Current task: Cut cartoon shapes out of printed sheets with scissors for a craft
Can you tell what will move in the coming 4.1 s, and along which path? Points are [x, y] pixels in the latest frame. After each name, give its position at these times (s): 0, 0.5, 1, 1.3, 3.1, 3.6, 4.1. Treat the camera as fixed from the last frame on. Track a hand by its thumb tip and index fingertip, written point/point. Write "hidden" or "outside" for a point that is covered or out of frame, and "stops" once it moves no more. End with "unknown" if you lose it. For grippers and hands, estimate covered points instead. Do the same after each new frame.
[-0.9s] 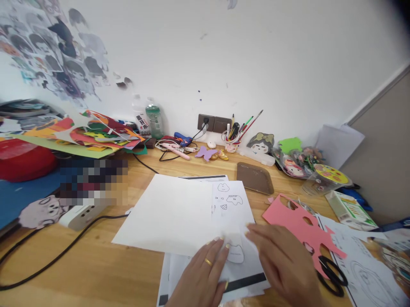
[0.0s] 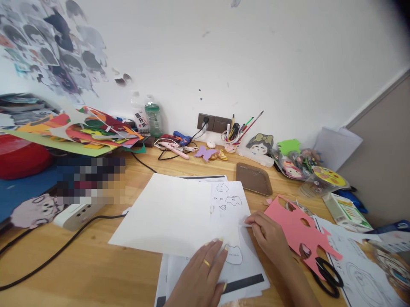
thin white tape roll: hidden hidden hidden [308, 204] [357, 225] [325, 239] [339, 254]
left hand: [217, 276]/[227, 252] [216, 275]/[228, 252] [218, 277]/[227, 252] [218, 277]/[227, 253] [211, 272]/[224, 253] [240, 283]/[248, 257] [265, 261]/[269, 267]
right hand: [255, 222]/[247, 226] [251, 223]/[245, 228] [309, 207]/[312, 209] [312, 204]/[316, 207] [376, 241]/[387, 237] [348, 265]/[350, 254] [359, 287]/[359, 274]

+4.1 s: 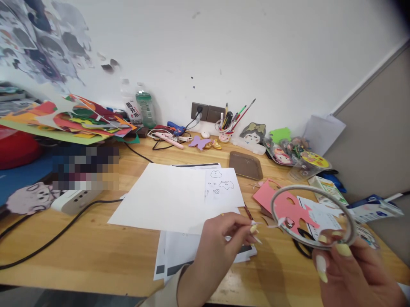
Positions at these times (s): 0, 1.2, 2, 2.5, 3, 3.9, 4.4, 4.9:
thin white tape roll: [313, 217] [280, 229] [280, 229] [276, 225] [275, 225] hidden hidden [195, 235]
left hand: [251, 226]/[254, 231] [200, 271]/[201, 287] [186, 263]/[189, 273] [185, 264]/[190, 272] [200, 269]/[211, 262] unknown
right hand: [326, 240]/[328, 232] [338, 231]/[336, 232] unknown

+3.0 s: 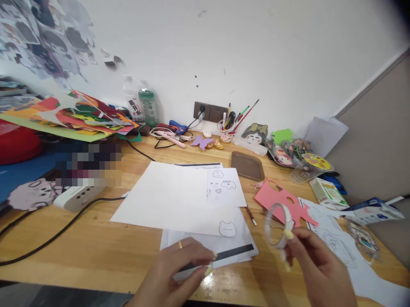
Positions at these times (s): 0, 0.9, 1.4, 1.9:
thin white tape roll: [279, 226] hidden hidden [201, 234]

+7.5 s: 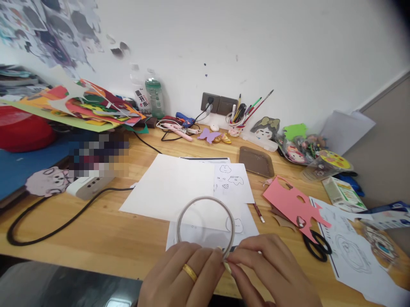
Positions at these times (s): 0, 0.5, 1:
right hand: [234, 266]/[231, 265] [235, 257]/[234, 262] [233, 250]/[239, 267]

